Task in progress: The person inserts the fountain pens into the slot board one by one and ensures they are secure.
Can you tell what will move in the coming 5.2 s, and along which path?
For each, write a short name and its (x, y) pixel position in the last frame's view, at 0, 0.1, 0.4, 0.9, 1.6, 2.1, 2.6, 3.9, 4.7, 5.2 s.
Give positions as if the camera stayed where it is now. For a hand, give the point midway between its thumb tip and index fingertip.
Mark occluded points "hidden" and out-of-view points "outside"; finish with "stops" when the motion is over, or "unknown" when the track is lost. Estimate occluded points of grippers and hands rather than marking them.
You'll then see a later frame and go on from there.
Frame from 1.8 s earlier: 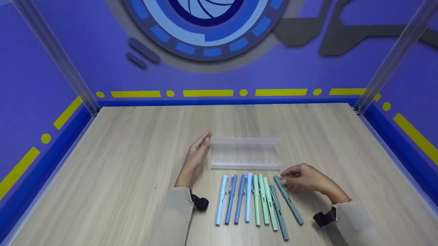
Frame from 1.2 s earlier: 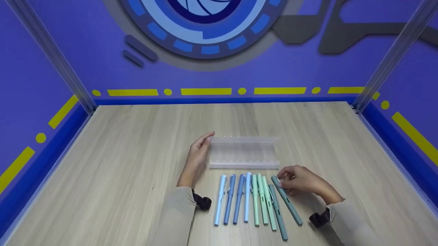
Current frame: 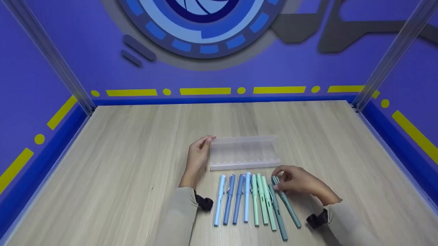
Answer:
dark teal fountain pen: (286, 202) (287, 200) (288, 197) (287, 188) (283, 169) (281, 155) (280, 145) (275, 143) stops
right hand: (276, 184) (277, 183) (277, 179) (278, 170) (279, 153) (280, 139) (281, 130) stops

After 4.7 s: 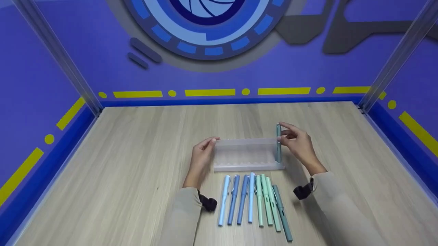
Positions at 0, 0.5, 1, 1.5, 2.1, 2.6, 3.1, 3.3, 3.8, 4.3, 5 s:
dark teal fountain pen: (282, 213) (282, 213) (282, 213) (282, 213) (282, 213) (283, 213) (282, 212) (284, 211) (286, 207) (287, 201) (283, 186)
right hand: (281, 132) (284, 132) (286, 137) (279, 164) (278, 189) (276, 193) (275, 192) (276, 191) (276, 189) (279, 182) (279, 166)

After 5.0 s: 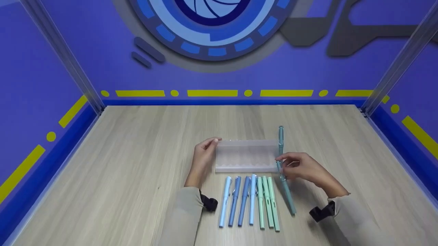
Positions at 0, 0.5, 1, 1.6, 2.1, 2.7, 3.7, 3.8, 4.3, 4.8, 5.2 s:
dark teal fountain pen: (285, 188) (284, 171) (281, 155) (279, 146) (277, 144) stops
right hand: (281, 168) (282, 153) (282, 138) (284, 131) (281, 130) (280, 132) (277, 136) (277, 136) (275, 134) (276, 133) (279, 131)

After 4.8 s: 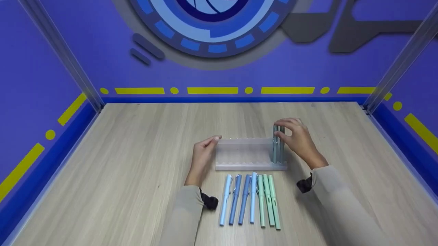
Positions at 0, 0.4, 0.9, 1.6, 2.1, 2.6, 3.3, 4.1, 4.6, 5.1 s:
mint green fountain pen: (274, 202) (274, 202) (274, 202) (274, 202) (274, 202) (274, 202) (277, 202) (282, 203) stops
right hand: (277, 131) (280, 129) (283, 133) (276, 165) (272, 178) (270, 181) (270, 182) (270, 184) (273, 185) (276, 184)

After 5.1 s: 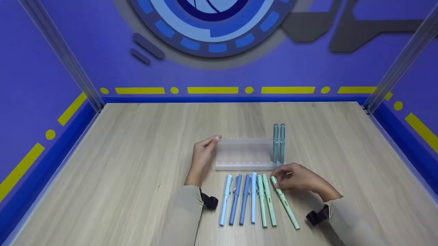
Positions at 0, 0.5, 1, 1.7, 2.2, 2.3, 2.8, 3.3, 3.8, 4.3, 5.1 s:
mint green fountain pen: (285, 202) (285, 201) (285, 196) (280, 177) (276, 161) (275, 159) (274, 148) (272, 143) (271, 144) stops
right hand: (276, 184) (277, 181) (278, 177) (277, 158) (277, 143) (277, 141) (278, 132) (277, 128) (276, 131) (274, 133) (272, 133)

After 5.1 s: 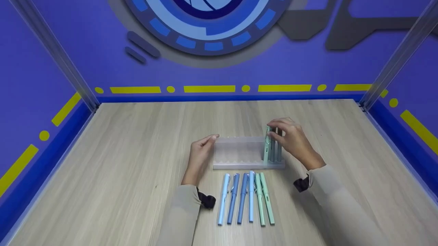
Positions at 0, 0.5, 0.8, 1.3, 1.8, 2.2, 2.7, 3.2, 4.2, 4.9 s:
right hand: (270, 132) (268, 130) (268, 130) (268, 130) (270, 138) (265, 159) (264, 175) (263, 179) (263, 182) (264, 179)

